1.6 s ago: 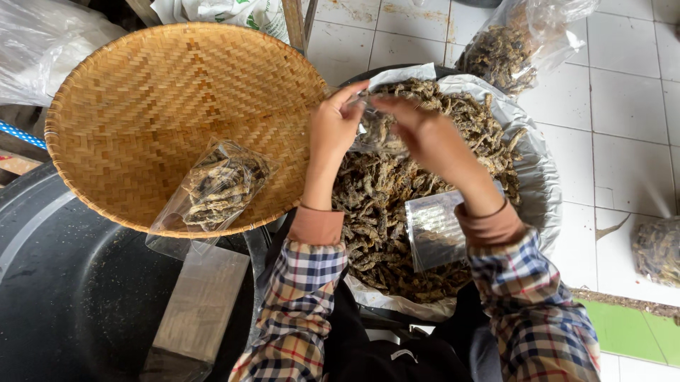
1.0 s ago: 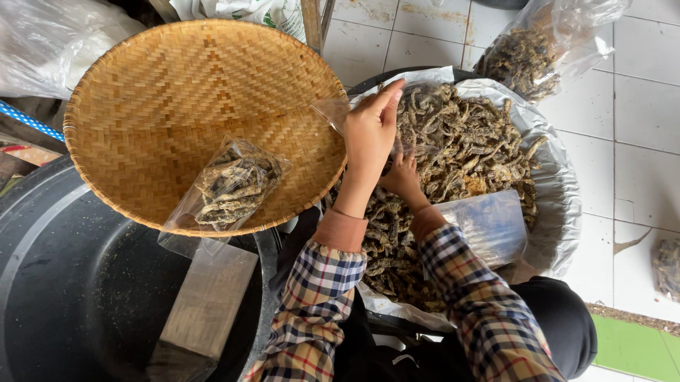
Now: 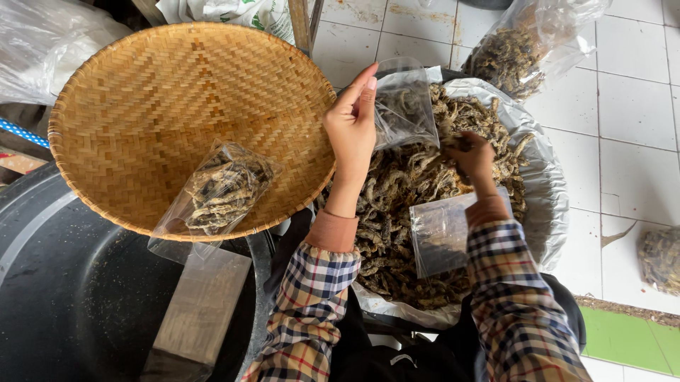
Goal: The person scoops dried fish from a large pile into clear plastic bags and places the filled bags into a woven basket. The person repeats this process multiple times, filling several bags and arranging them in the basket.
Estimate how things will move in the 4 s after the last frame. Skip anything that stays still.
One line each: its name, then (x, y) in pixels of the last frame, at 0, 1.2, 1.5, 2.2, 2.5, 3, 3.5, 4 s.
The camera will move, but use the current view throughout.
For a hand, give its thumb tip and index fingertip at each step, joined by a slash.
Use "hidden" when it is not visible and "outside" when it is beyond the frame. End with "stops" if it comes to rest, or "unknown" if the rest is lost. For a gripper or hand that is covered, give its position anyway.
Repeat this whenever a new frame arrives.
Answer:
clear plastic bag: (402, 108) (393, 170) (400, 175) (399, 139) (379, 131) (406, 132) (436, 135) (431, 141)
handful of dried fish: (457, 144) (440, 128) (427, 157) hidden hidden hidden hidden hidden
handful of dried fish: hidden hidden hidden hidden hidden hidden (478, 123) (555, 68)
left hand: (376, 85)/(374, 68) (412, 108)/(411, 102) (422, 120)/(425, 118) (384, 91)/(387, 82) (369, 94)/(371, 89) (431, 128)/(441, 114) (422, 111)/(428, 108) (422, 116)/(417, 121)
right hand: (450, 151)/(458, 136) (449, 160)/(425, 141) (426, 160)/(414, 103) (481, 125)/(484, 117) (451, 136)/(460, 114) (430, 129)/(448, 107) (462, 131)/(466, 124) (527, 91)/(538, 61)

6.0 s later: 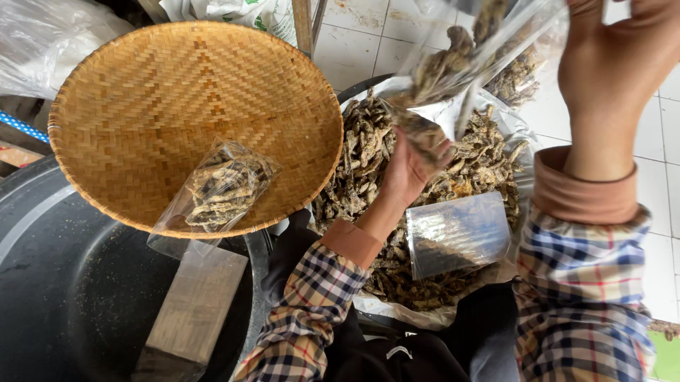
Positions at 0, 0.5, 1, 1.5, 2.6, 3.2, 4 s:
clear plastic bag: (462, 69) (456, 82) (450, 81) (451, 96) (460, 135) (462, 153) (479, 148)
long dried fish: hidden (543, 42) (487, 32) (529, 79) (459, 170) hidden hidden
left hand: (394, 127)/(415, 123) (366, 121)/(386, 114) (397, 140)/(399, 135) (375, 129)/(379, 132) (383, 121)/(402, 124) (398, 160)/(415, 135) (416, 168)/(424, 122)

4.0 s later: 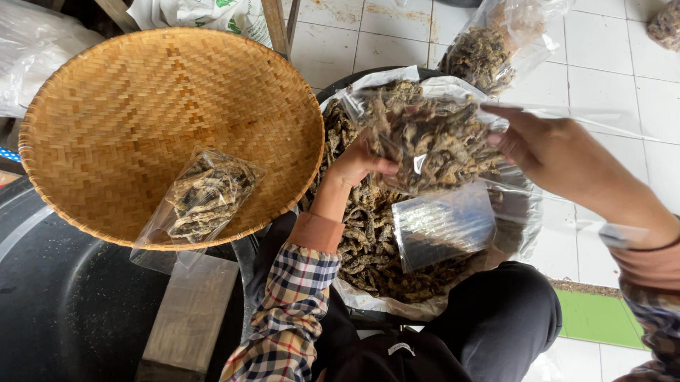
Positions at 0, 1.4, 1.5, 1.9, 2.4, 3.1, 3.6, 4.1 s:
clear plastic bag: (457, 146) (467, 161) (468, 159) (462, 158) (457, 176) (439, 125) (448, 123) (404, 144)
long dried fish: hidden (550, 115) (563, 110) (519, 126) (489, 153) (430, 81) hidden hidden
left hand: (396, 169)/(403, 123) (396, 158)/(433, 147) (398, 163)/(421, 152) (407, 169)/(413, 157) (395, 179)/(403, 166) (378, 148)/(387, 137) (382, 136)/(375, 110) (361, 108)/(359, 93)
right hand: (490, 149)/(490, 126) (597, 121)/(597, 112) (609, 115)/(604, 114) (585, 133)/(578, 131) (538, 166)/(547, 164) (489, 119)/(486, 119) (547, 97)/(543, 97) (450, 118)/(442, 123)

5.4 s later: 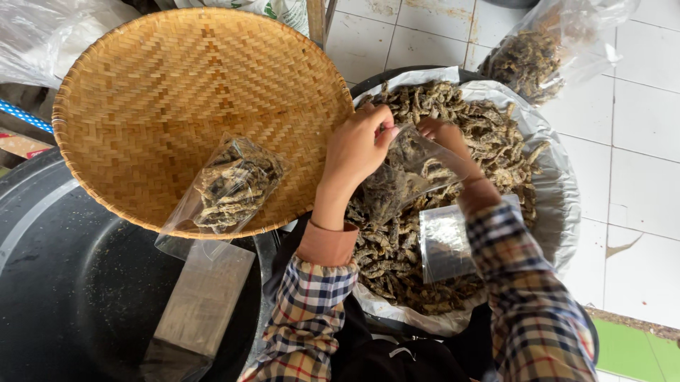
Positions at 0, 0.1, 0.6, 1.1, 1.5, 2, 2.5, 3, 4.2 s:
clear plastic bag: (398, 175) (392, 177) (377, 180) (392, 181) (410, 180) (404, 173) (407, 179) (398, 175) (398, 166)
handful of dried fish: hidden hidden hidden hidden (531, 108) (459, 164) (433, 155) hidden hidden
left hand: (396, 129)/(385, 134) (398, 129)/(386, 132) (391, 122)/(388, 118) (397, 135)/(421, 128) (414, 137)/(435, 132) (404, 129)/(420, 119) (413, 138)/(432, 132) (391, 124)/(413, 122) (364, 126)/(377, 105)
right hand: (417, 133)/(419, 126) (398, 143)/(406, 123) (386, 136)/(390, 114) (412, 129)/(418, 119) (511, 133)/(527, 102) (473, 185)/(461, 147) (436, 170)/(422, 130) (439, 140)/(436, 129) (446, 165)/(444, 162)

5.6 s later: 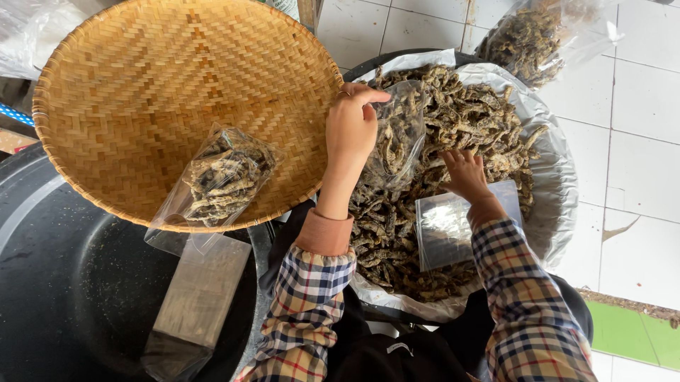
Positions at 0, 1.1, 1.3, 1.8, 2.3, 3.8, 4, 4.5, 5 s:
clear plastic bag: (395, 136) (396, 140) (390, 154) (399, 155) (401, 156) (404, 136) (402, 137) (384, 158) (396, 141)
handful of dried fish: hidden (496, 94) (402, 109) hidden hidden hidden hidden hidden hidden
small bunch of dried fish: hidden hidden hidden hidden hidden (457, 126) (477, 92) (375, 101) hidden
left hand: (366, 108)/(386, 99) (374, 111)/(390, 97) (373, 112)/(388, 102) (393, 121)/(410, 108) (395, 120)/(414, 106) (382, 109)/(402, 98) (380, 110)/(395, 81) (372, 111)/(373, 62) (370, 109)/(380, 79)
right hand: (439, 189)/(441, 153) (477, 101)/(475, 104) (406, 114)/(416, 113) (415, 165)/(417, 149) (411, 173)/(409, 160) (448, 130)/(453, 132) (464, 112)/(467, 118) (398, 129)/(401, 122) (429, 107)/(426, 105)

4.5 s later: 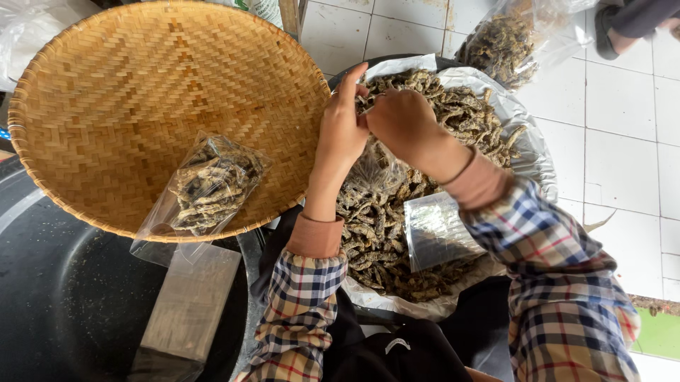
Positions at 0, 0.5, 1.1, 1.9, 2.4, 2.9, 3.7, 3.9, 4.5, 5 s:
clear plastic bag: (377, 159) (388, 143) (390, 140) (390, 137) (393, 133) (391, 138) (398, 140) stops
handful of dried fish: hidden hidden hidden hidden (471, 139) (466, 75) hidden hidden hidden hidden
left hand: (365, 114)/(365, 66) (363, 112)/(372, 82) (362, 112)/(376, 87) (362, 110)/(376, 85) (364, 109)/(377, 83) (365, 111)/(374, 83) (378, 112)/(393, 113) (378, 112)/(394, 109) stops
right hand: (390, 131)/(393, 124) (420, 108)/(417, 107) (439, 182)/(448, 182) (447, 163)/(474, 140) (458, 149)/(485, 128) (440, 84)/(487, 37) (472, 75)/(464, 75) (453, 104)/(446, 104) (472, 116)/(473, 115) (460, 131)/(476, 123)

